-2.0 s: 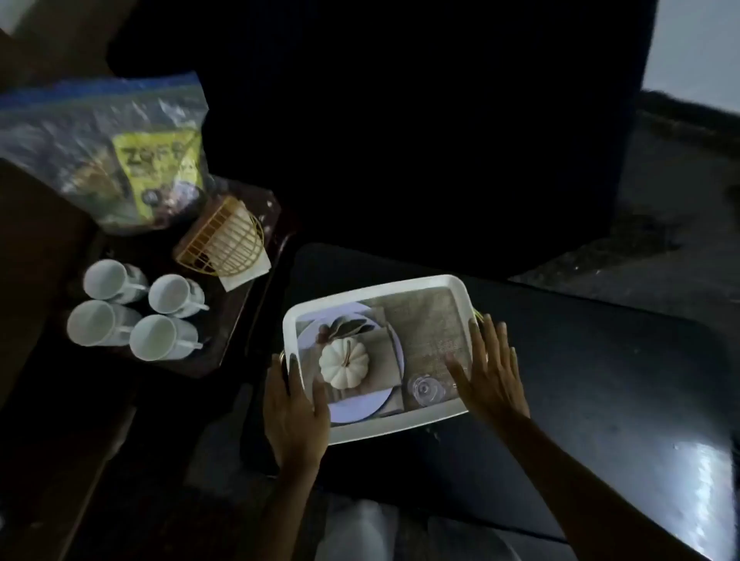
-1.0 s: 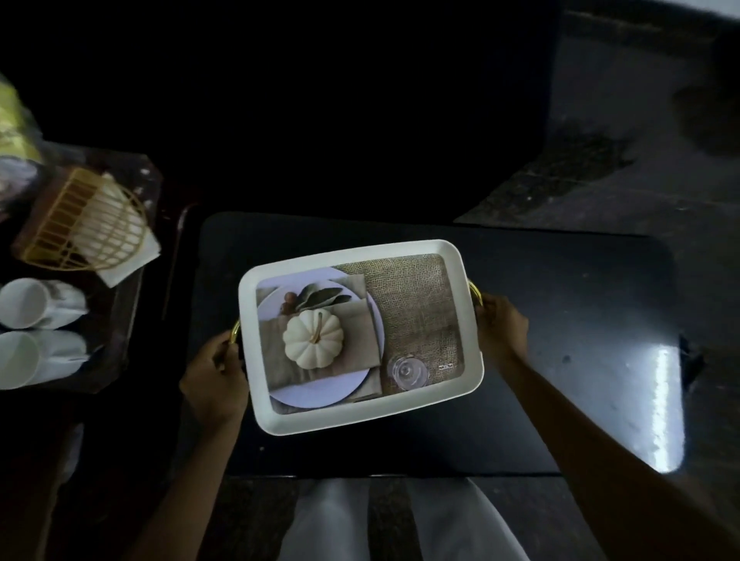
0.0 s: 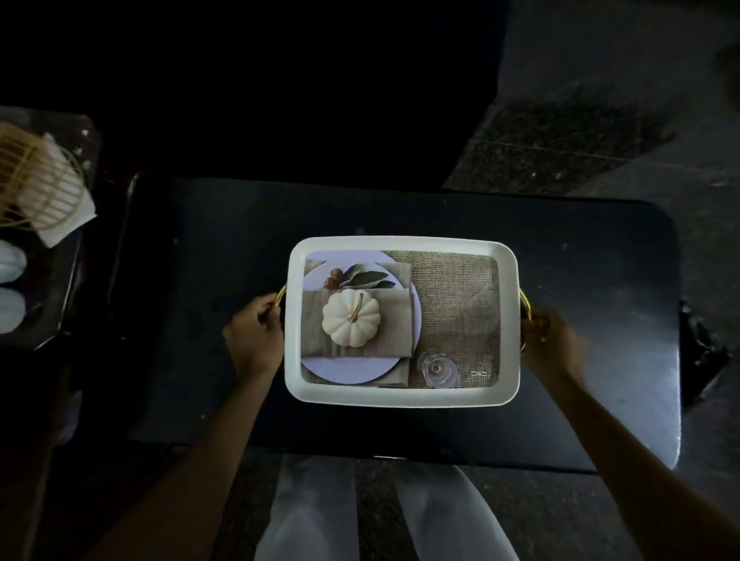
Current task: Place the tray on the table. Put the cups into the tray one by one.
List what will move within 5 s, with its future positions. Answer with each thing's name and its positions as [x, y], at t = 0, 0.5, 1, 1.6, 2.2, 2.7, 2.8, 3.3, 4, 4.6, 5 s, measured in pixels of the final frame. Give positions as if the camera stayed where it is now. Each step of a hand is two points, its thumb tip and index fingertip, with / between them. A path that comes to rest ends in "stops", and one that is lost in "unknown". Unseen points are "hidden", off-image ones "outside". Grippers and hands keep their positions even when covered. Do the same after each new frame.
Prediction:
white printed tray with gold handles: [402, 322] [422, 319] stops
plain white mug: [9, 310] [9, 310] [9, 310] [9, 310] [5, 319] [230, 375] [270, 378] [319, 365] stops
left hand: [272, 309]/[275, 298] [249, 320]/[247, 305] outside outside outside [176, 382]/[192, 362] [225, 379]/[239, 361] [284, 355]/[300, 348] [283, 359]/[300, 353] [70, 365]/[87, 340] outside
right hand: [528, 318]/[522, 316] [511, 317]/[522, 298] [189, 319]/[190, 295] [12, 324]/[15, 299] [20, 327]/[19, 326] [258, 377]/[247, 365] [297, 381]/[287, 370] [342, 375]/[335, 361] [347, 386]/[344, 366] [189, 366]/[182, 336] [69, 319]/[64, 293]

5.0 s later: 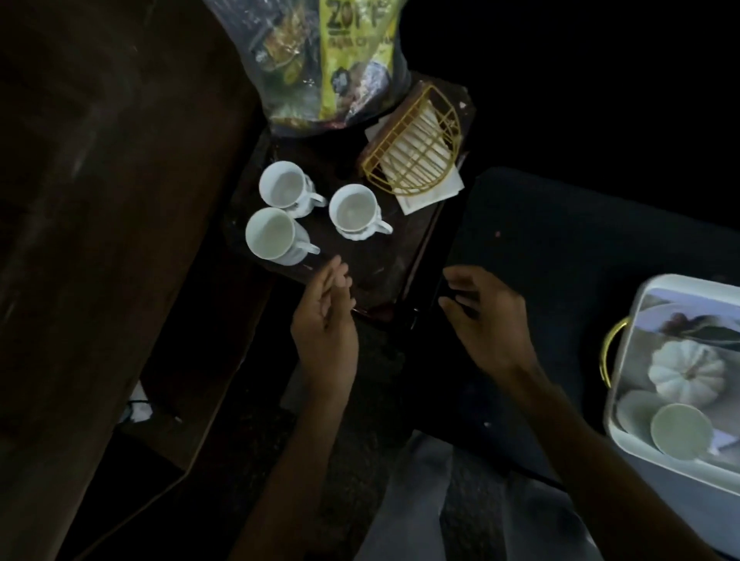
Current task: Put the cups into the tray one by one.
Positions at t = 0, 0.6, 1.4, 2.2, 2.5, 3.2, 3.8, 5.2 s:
small white fluted cup: [356, 212] [356, 212] [452, 278] [720, 364] [688, 364] [675, 366] stops
plain white mug: [276, 236] [276, 236] [276, 236] [276, 236] [276, 236] [276, 236] [276, 236] [287, 251]
left hand: [337, 278]/[336, 259] [328, 238]/[333, 219] [401, 269]/[409, 254] [713, 344]/[723, 351] [688, 345]/[692, 354] [672, 353]/[667, 352] [505, 350]/[481, 305] [255, 260]/[261, 246]
right hand: [443, 300]/[444, 272] [381, 231]/[383, 219] [487, 295]/[486, 290] outside [728, 386]/[728, 372] [727, 387]/[720, 366] [531, 337]/[546, 285] [320, 260]/[315, 253]

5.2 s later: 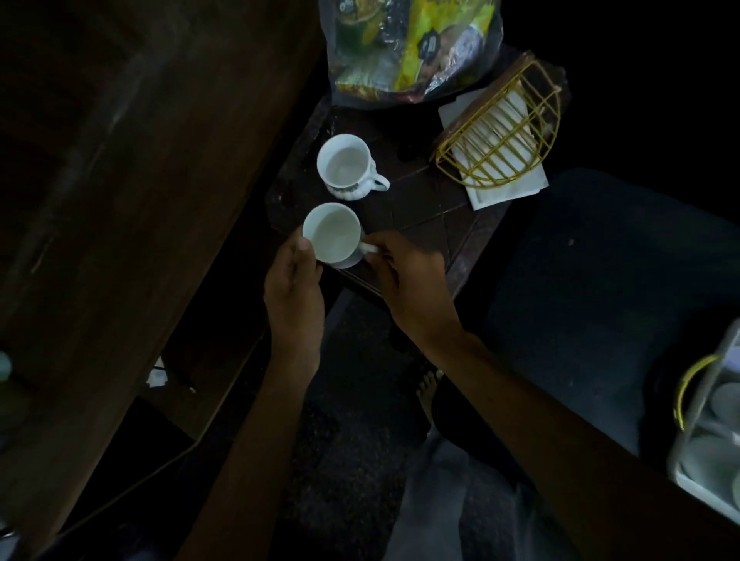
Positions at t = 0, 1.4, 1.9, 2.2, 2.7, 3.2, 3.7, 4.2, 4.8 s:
plain white mug: [334, 235] outside outside outside outside stops
small white fluted cup: [348, 167] [348, 167] [348, 167] [348, 167] [348, 167] [348, 167] [348, 167] [348, 167] [373, 212]
left hand: [303, 242]/[308, 226] outside outside outside outside [673, 444]/[644, 382] [394, 268]/[370, 225] [312, 154]/[304, 142] [341, 213]/[345, 199]
right hand: [374, 249]/[368, 240] outside outside outside outside [737, 459]/outside [455, 311]/[486, 247] [381, 214]/[398, 171] [410, 221]/[407, 211]

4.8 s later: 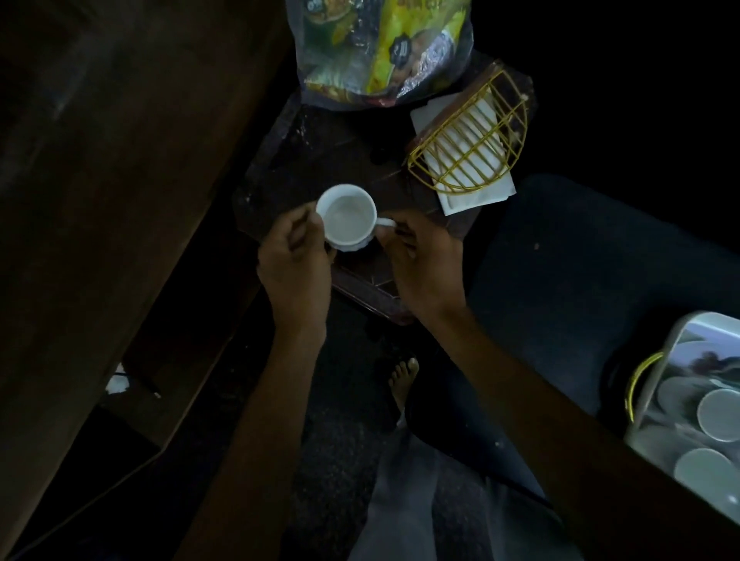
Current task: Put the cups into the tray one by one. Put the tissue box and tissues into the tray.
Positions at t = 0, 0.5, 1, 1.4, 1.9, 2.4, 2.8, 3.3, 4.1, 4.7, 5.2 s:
small white fluted cup: [347, 216] [468, 298] outside outside outside outside stops
gold wire tissue holder with wooden base: [469, 132] [469, 132] [469, 132] [469, 132] [469, 132] [469, 132] [469, 132] [469, 132] [484, 119] [629, 342] outside
left hand: [314, 219]/[318, 205] [449, 305]/[447, 290] outside outside outside outside [673, 399]/[649, 329] [498, 237]/[472, 165] [511, 174]/[500, 84] [737, 432]/[662, 331] outside
right hand: [384, 228]/[381, 217] [530, 315]/[523, 306] outside outside outside outside outside [508, 313]/[565, 255] [521, 301]/[553, 259] outside/[732, 357] outside

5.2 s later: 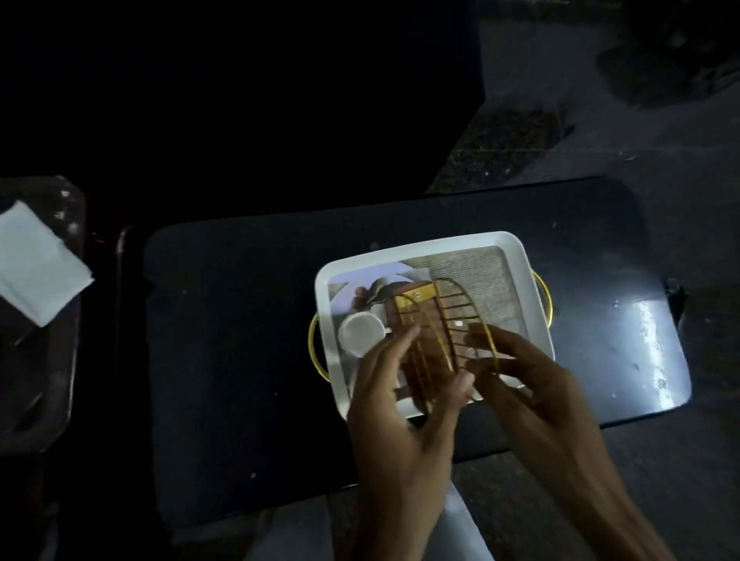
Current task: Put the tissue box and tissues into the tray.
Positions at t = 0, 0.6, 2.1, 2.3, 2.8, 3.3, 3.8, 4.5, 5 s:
gold wire tissue holder with wooden base: [439, 341] [513, 317] [496, 321] stops
white paper tissues: [37, 264] [37, 264] [37, 264] [37, 264] [14, 263] [31, 295] [133, 349] [450, 306] [522, 315]
left hand: [475, 373]/[422, 323] [498, 286]/[501, 292] [231, 319]/[197, 271] [121, 322]/[93, 287] [36, 333]/[50, 301] [14, 342]/[19, 338] [123, 344]/[136, 337] [412, 267]/[418, 260] [489, 280]/[502, 268]
right hand: [475, 373]/[464, 334] [561, 305]/[531, 300] [267, 326]/[302, 253] [180, 329]/[215, 253] [62, 278]/[118, 266] [68, 305]/[80, 314] [157, 363]/[165, 356] [482, 326]/[479, 315] [536, 353]/[543, 337]

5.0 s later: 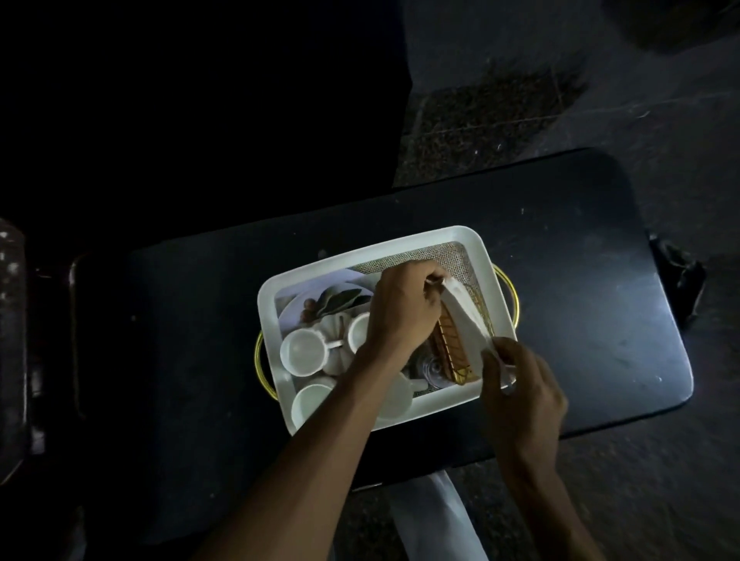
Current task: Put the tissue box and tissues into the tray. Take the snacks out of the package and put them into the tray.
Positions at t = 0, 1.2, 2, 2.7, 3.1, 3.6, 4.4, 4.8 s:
left hand: [432, 286]/[446, 271] outside unknown
right hand: [487, 363]/[495, 345] outside/[34, 344] unknown

